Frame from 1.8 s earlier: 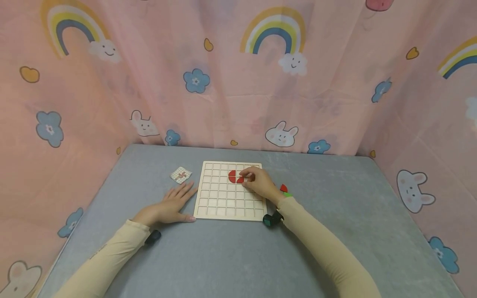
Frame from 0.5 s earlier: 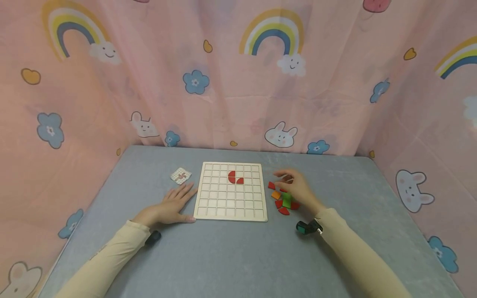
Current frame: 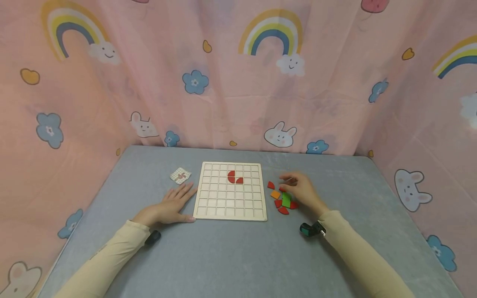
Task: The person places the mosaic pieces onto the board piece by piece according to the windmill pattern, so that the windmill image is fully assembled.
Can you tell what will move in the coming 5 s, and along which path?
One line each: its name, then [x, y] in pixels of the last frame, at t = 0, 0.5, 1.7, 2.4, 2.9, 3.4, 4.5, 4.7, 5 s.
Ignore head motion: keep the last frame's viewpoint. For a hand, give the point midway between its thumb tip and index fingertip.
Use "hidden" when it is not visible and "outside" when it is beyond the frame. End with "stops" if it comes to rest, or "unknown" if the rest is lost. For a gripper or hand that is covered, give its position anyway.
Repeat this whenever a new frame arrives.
red quarter-circle mosaic piece: [271, 185] [271, 185] [271, 184] [270, 184] [270, 184] [268, 182] [248, 182] stops
right hand: [286, 182] [278, 184] [276, 185] [275, 184] [275, 185] [272, 183] [257, 180] [254, 181] [254, 183]

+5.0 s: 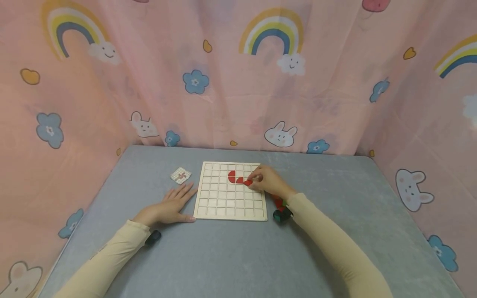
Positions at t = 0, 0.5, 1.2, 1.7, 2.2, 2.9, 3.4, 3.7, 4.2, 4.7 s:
right hand: [255, 183] [256, 182] [255, 181] [255, 181] [255, 180] [255, 180] [255, 180] [255, 179] [265, 176] [284, 184]

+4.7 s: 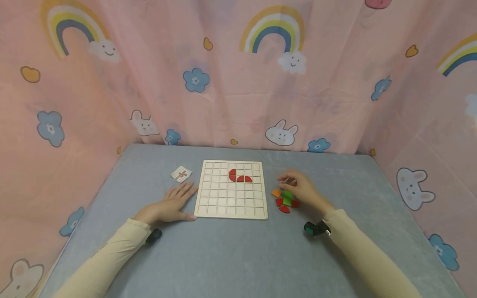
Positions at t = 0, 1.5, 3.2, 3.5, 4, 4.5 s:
red quarter-circle mosaic piece: [284, 209] [285, 210] [270, 200] [260, 197] [245, 192] [233, 189]
right hand: [284, 182] [292, 211] [277, 201] [267, 198] [253, 193] [240, 190]

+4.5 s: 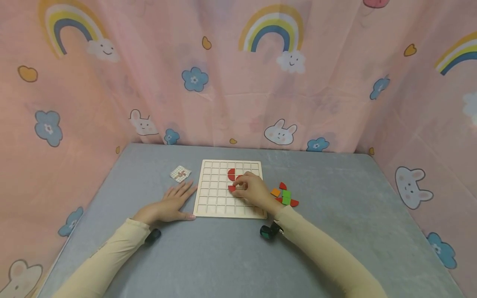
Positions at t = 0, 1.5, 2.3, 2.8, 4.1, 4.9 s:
red quarter-circle mosaic piece: [232, 189] [223, 184] stops
right hand: [239, 190] [231, 184] [230, 185] [231, 184] [238, 185] [277, 188]

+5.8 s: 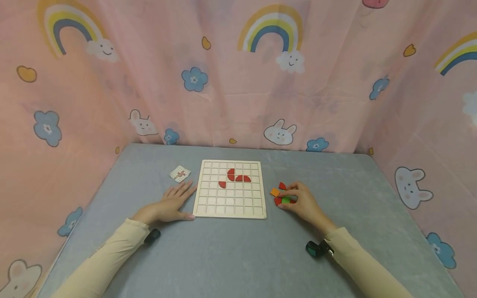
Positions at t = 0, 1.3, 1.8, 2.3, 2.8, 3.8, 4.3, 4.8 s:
red quarter-circle mosaic piece: [277, 200] [276, 199] [270, 196] [261, 194] [251, 190] [233, 184] stops
right hand: [284, 201] [281, 200] [274, 197] [265, 195] [255, 191] [238, 185] stops

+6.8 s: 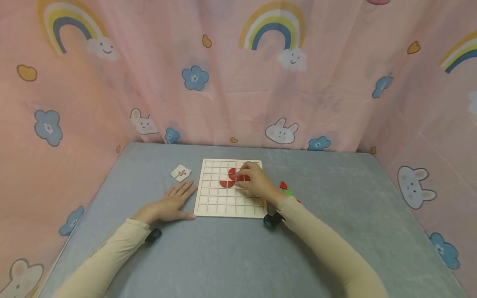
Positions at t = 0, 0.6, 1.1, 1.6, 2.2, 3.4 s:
right hand: [242, 181] [271, 186] [291, 195] [298, 200] [298, 202] [302, 203]

